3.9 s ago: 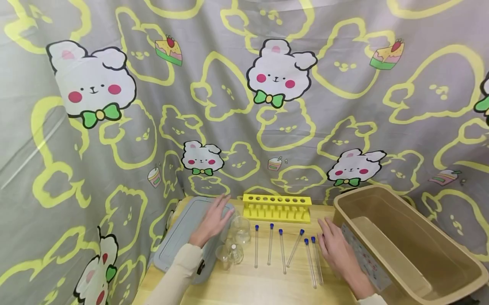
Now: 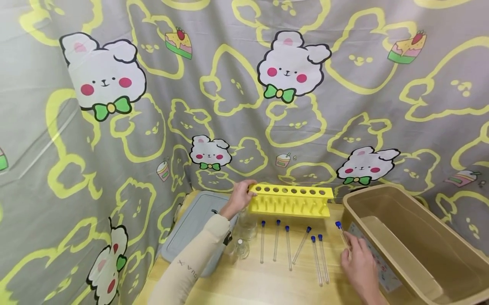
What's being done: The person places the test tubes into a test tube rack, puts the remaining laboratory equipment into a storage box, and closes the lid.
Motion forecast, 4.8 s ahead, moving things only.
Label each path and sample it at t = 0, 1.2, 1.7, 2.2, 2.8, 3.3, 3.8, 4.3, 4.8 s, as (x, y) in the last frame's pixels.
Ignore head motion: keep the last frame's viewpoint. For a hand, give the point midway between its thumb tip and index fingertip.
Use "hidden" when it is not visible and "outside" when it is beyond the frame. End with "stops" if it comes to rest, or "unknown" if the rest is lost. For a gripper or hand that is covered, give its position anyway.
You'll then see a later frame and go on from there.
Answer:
yellow test tube rack: (290, 200) (297, 240) (304, 251) (301, 273) (298, 289) (296, 281) (295, 273) (295, 268) (295, 264)
clear test tube with blue cap: (347, 242) (359, 239) (367, 240) (365, 241) (356, 246) (351, 251) (342, 252) (340, 250) (336, 253)
left hand: (258, 189) (260, 224) (263, 235) (261, 257) (259, 271) (258, 265) (259, 258) (260, 254) (260, 251)
right hand: (349, 244) (366, 238) (376, 238) (379, 236) (371, 238) (366, 242) (355, 244) (351, 243) (344, 247)

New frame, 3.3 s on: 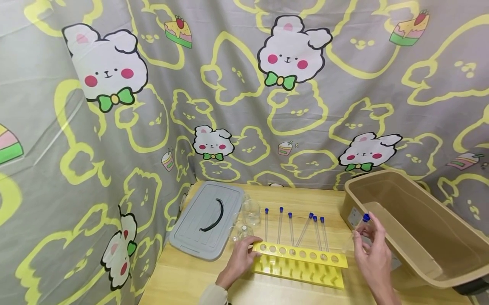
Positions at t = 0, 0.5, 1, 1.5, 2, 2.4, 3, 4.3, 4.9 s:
yellow test tube rack: (299, 264) (298, 257) (297, 253) (297, 249) (297, 247) (296, 245) (296, 244) (298, 241) (298, 239)
clear test tube with blue cap: (352, 235) (343, 236) (342, 234) (338, 238) (334, 240) (333, 240) (333, 240) (329, 236) (329, 236)
left hand: (262, 250) (263, 244) (264, 240) (264, 237) (264, 235) (264, 234) (265, 233) (264, 230) (264, 229)
right hand: (367, 226) (355, 228) (352, 227) (345, 232) (341, 234) (339, 235) (338, 235) (341, 207) (328, 198)

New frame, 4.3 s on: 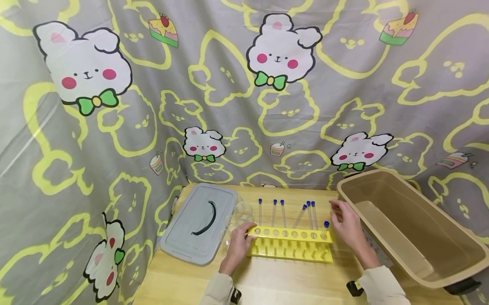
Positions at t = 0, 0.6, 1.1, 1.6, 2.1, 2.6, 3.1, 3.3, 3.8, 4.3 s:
clear test tube with blue cap: (316, 221) (316, 221) (316, 221) (316, 221) (318, 214) (318, 212) (320, 203) (319, 205) (316, 201) (315, 203)
right hand: (333, 208) (321, 199) (317, 201) (316, 203) (316, 207) (317, 204) (319, 191) (319, 192) (317, 188) (321, 187)

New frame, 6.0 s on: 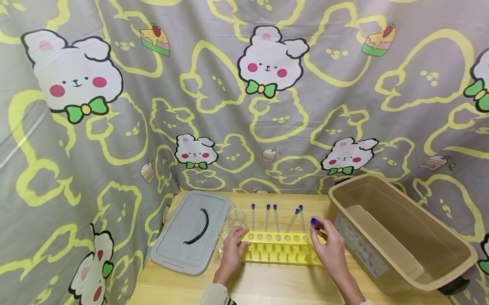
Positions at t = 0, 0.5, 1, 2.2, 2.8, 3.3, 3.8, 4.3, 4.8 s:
right hand: (314, 227) (311, 228) (309, 231) (309, 233) (321, 228) (329, 212) (317, 206) (310, 204) (305, 208)

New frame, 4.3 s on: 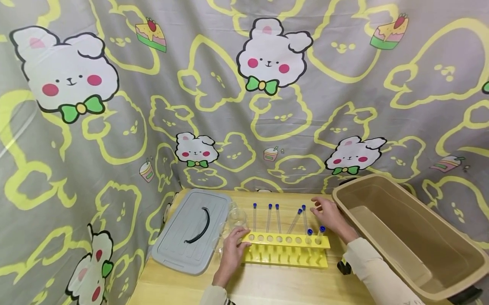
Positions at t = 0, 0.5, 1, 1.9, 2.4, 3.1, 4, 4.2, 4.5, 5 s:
clear test tube with blue cap: (306, 225) (306, 225) (306, 224) (307, 223) (308, 215) (313, 199) (316, 212) (314, 216) (311, 222) (306, 230)
right hand: (313, 205) (308, 209) (307, 210) (306, 215) (307, 201) (315, 185) (326, 197) (324, 204) (322, 207) (316, 219)

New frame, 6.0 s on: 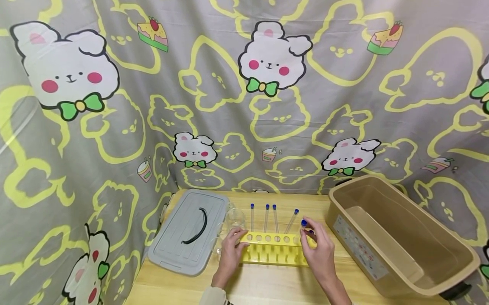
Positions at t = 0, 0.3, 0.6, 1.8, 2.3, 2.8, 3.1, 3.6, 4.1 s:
right hand: (304, 227) (304, 228) (304, 229) (299, 234) (299, 235) (299, 235) (301, 235) (314, 220) (320, 201)

